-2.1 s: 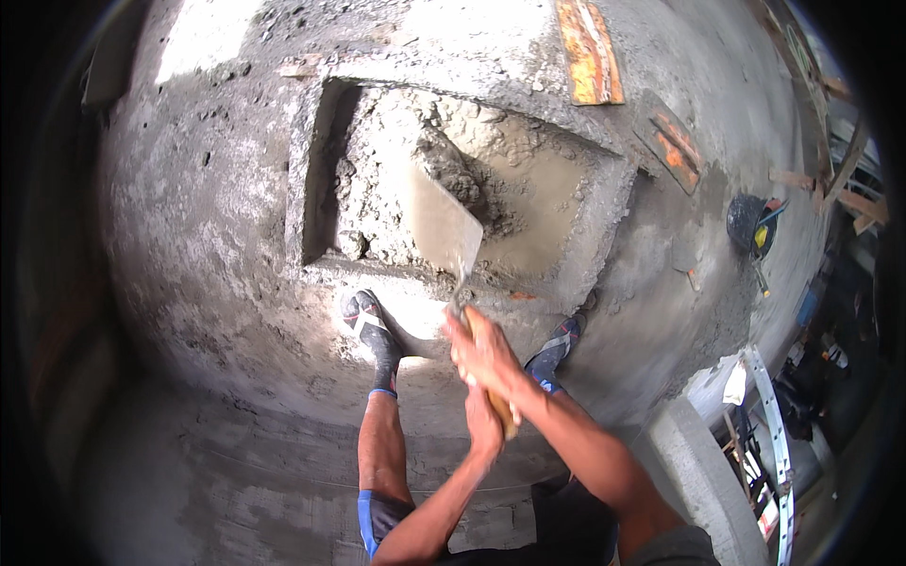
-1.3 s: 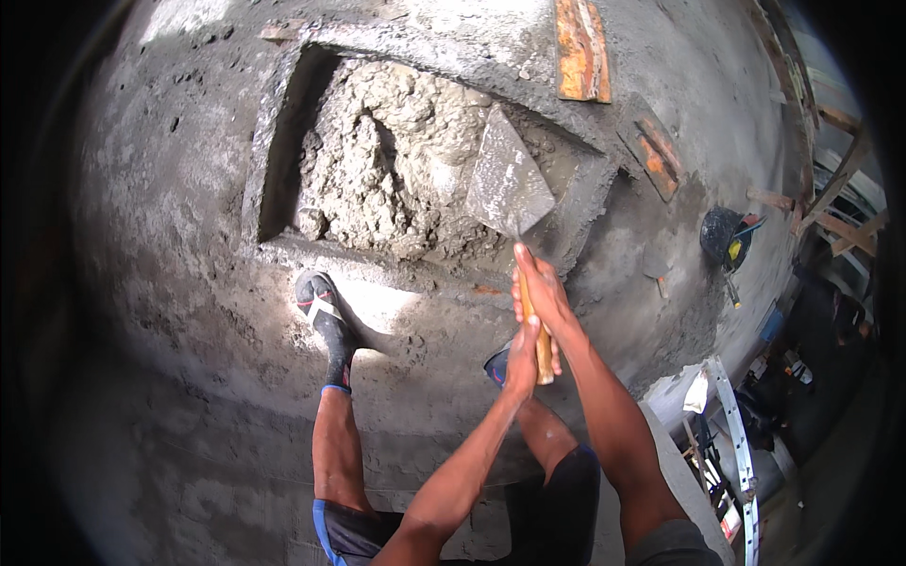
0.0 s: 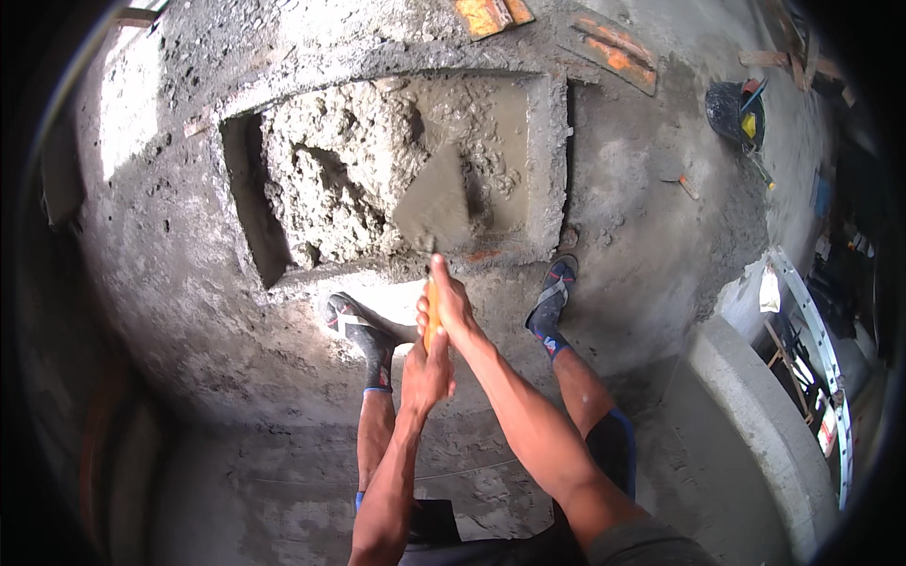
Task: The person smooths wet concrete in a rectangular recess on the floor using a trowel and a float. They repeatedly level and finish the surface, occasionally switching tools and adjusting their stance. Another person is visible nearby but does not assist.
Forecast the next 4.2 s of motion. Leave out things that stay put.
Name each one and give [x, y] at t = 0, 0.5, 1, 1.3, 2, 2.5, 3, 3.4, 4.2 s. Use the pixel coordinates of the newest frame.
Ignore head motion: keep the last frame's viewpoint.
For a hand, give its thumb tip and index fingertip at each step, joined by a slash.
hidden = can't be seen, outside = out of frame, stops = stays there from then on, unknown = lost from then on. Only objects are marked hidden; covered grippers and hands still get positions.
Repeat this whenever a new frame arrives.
large pointed trowel with wooden handle: [436, 241] [421, 282] [480, 179] [541, 165] [486, 188] [336, 269] [461, 221] [393, 221] [442, 212]
left hand: [439, 335]/[444, 358] [454, 387]/[468, 392] [489, 358]/[484, 364] [487, 366]/[482, 367] [461, 364]/[464, 360] [342, 281]/[387, 278] [476, 213]/[515, 226] [402, 224]/[438, 219] [446, 222]/[487, 212]
right hand: [442, 257]/[427, 293] [426, 297]/[433, 331] [494, 207]/[526, 200] [550, 193]/[586, 191] [500, 222]/[544, 205] [353, 288]/[369, 291] [485, 233]/[483, 233] [419, 233]/[422, 231] [469, 230]/[467, 220]

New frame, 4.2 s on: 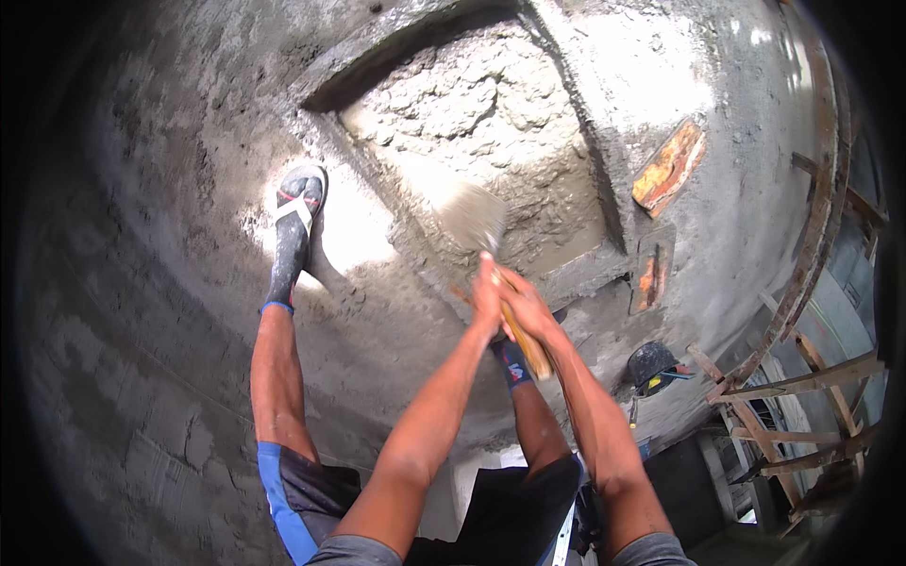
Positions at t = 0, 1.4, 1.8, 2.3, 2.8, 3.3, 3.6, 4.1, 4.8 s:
large pointed trowel with wooden handle: [486, 243] [490, 262] [438, 196] [506, 239] [491, 293] [502, 187] [503, 265] [482, 241] [469, 261]
left hand: [478, 252]/[507, 279] [494, 274]/[508, 307] [430, 207]/[456, 234] [508, 255]/[511, 297] [501, 301]/[491, 336] [511, 194]/[488, 224] [516, 272]/[497, 294] [490, 256]/[469, 275] [482, 270]/[466, 291]
right hand: [496, 283]/[491, 268] [502, 302]/[494, 286] [450, 238]/[441, 224] [517, 294]/[504, 268] [504, 328]/[486, 325] [509, 249]/[506, 225] [508, 336]/[512, 302] [489, 306]/[487, 283] [480, 326]/[481, 298]

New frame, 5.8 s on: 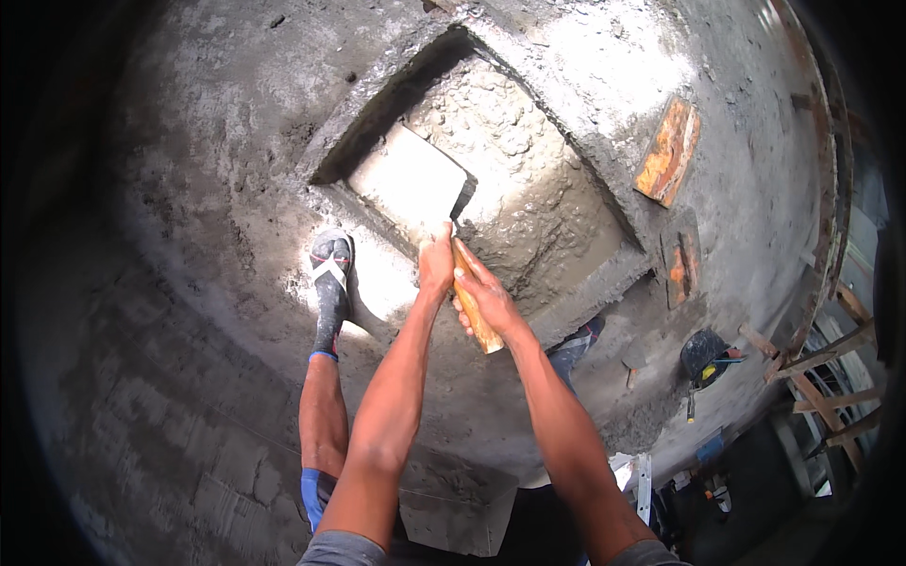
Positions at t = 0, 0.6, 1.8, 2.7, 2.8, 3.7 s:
large pointed trowel with wooden handle: [439, 212] [517, 199] [484, 212] [442, 188] [445, 224] [505, 315]
left hand: [444, 222]/[451, 247] [532, 203]/[518, 245] [489, 225]/[477, 254] [435, 188]/[440, 212] [446, 228]/[441, 257] [514, 320]/[505, 345]
right hand: [457, 276]/[461, 250] [537, 266]/[529, 243] [499, 285]/[497, 255] [451, 243]/[451, 222] [460, 280]/[461, 259] [518, 375]/[512, 351]

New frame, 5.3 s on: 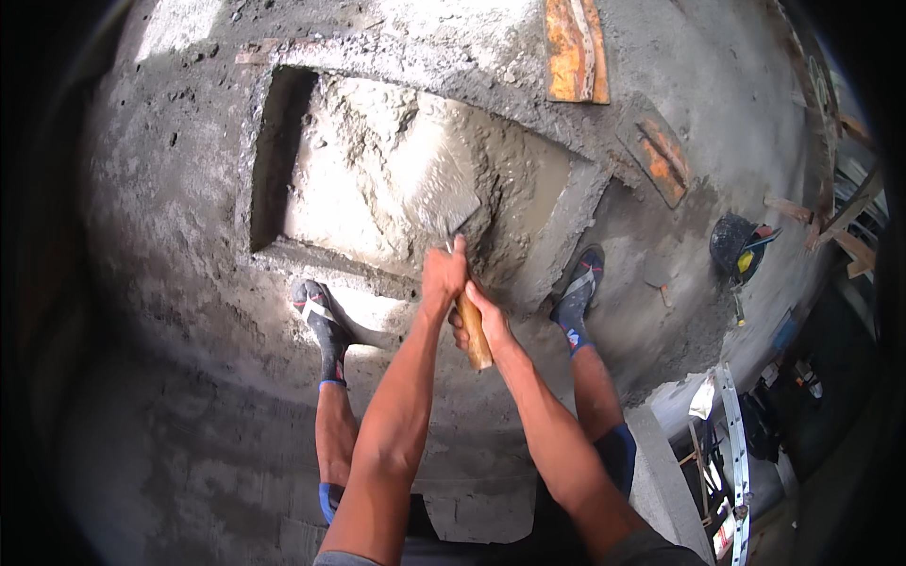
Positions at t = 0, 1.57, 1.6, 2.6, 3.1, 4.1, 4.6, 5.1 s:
large pointed trowel with wooden handle: [447, 229] [492, 315] [495, 316] [639, 275] [635, 117] stops
small trowel with orange-collared handle: [662, 290] [662, 290] [662, 290] [662, 290] [662, 290] [736, 332] [677, 295] [603, 551]
left hand: [463, 234]/[452, 267] [248, 419]/[249, 420] [259, 426]/[259, 424] [301, 464]/[272, 446] [368, 473]/[333, 472] [339, 481]/[309, 475] [328, 475]/[294, 468] [264, 443]/[249, 423]
right hand: [469, 279]/[456, 292] [454, 383]/[469, 380] [460, 381]/[474, 379] [628, 328]/[635, 317] [651, 294]/[661, 283] [706, 302]/[700, 303] [656, 301]/[645, 307] [568, 530]/[581, 509]

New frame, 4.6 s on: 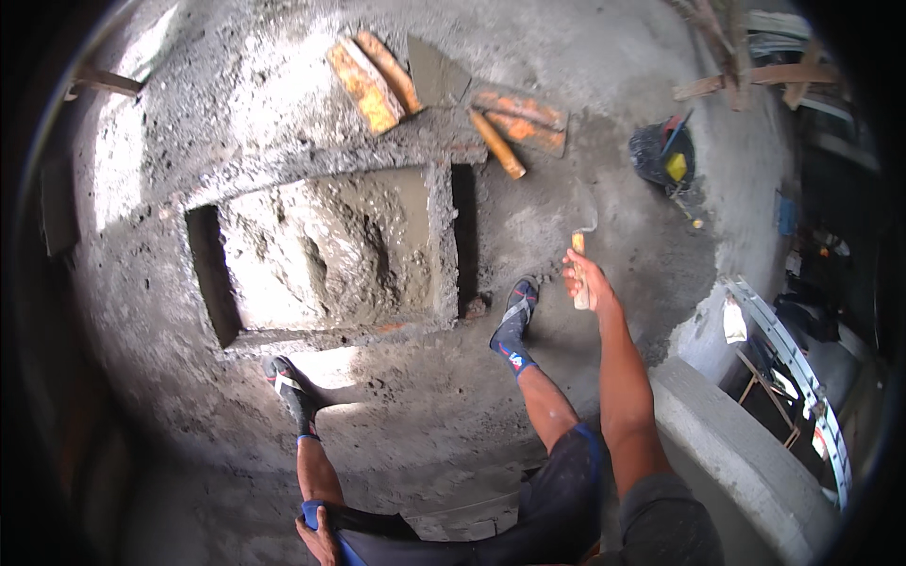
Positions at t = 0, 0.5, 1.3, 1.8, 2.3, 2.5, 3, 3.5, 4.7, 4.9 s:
small trowel with orange-collared handle: [582, 232] [518, 523] [404, 351] [343, 304] [305, 291] [338, 284] [290, 272] [327, 297] [287, 260] [265, 277]
left hand: [322, 509]/[302, 512] [270, 494]/[262, 485] [195, 410]/[197, 398] [185, 366]/[189, 349] [209, 364]/[210, 356] [215, 346]/[218, 346] [211, 347]/[219, 347] [211, 349]/[218, 349] [211, 352]/[214, 350] [213, 340]/[218, 339]
right hand: [570, 250]/[565, 261] [486, 509]/[496, 484] [394, 363]/[408, 374] [338, 313]/[351, 317] [306, 302]/[312, 333] [335, 287]/[350, 308] [289, 281]/[312, 303] [324, 304]/[347, 332] [281, 269]/[296, 291] [262, 300]/[289, 308]

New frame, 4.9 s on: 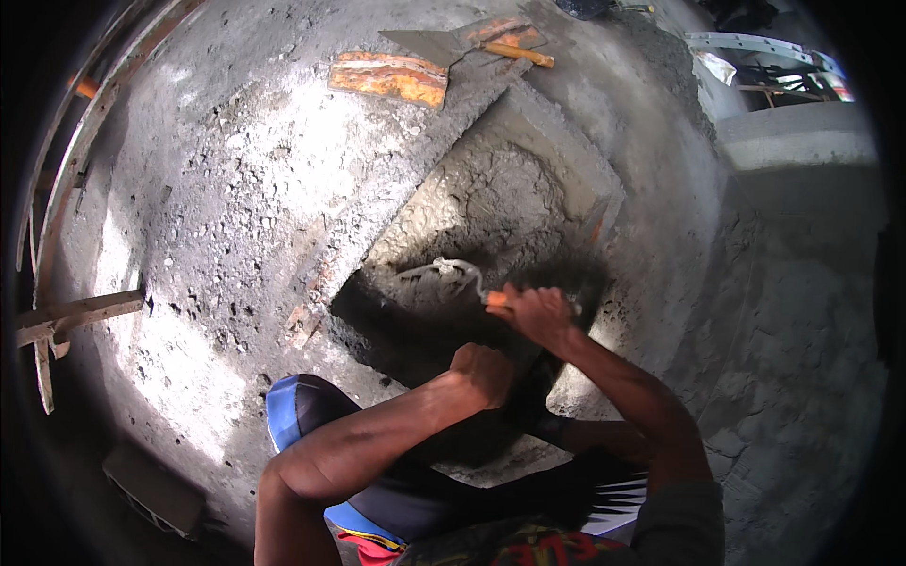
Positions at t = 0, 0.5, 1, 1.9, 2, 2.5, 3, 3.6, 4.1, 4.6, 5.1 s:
small trowel with orange-collared handle: [476, 284] [542, 250] [564, 238] [562, 238] [556, 243] [514, 266] [545, 288] [553, 266] [482, 294] [529, 186] [552, 221]
left hand: [489, 390]/[489, 388] [509, 420]/[506, 418] [518, 408]/[513, 408] [510, 402]/[505, 400] [514, 401]/[510, 400] [510, 395]/[502, 390] [517, 403]/[516, 403] [516, 390]/[513, 388] [511, 386]/[506, 388] [497, 398]/[494, 400] [505, 389]/[500, 394]
right hand: [490, 311]/[514, 298] [534, 265]/[553, 278] [560, 259]/[577, 274] [555, 255]/[566, 266] [547, 259]/[555, 270] [529, 296]/[529, 290] [534, 298]/[533, 320] [542, 268]/[546, 289] [485, 323]/[497, 316] [523, 199]/[532, 218] [557, 233]/[566, 244]

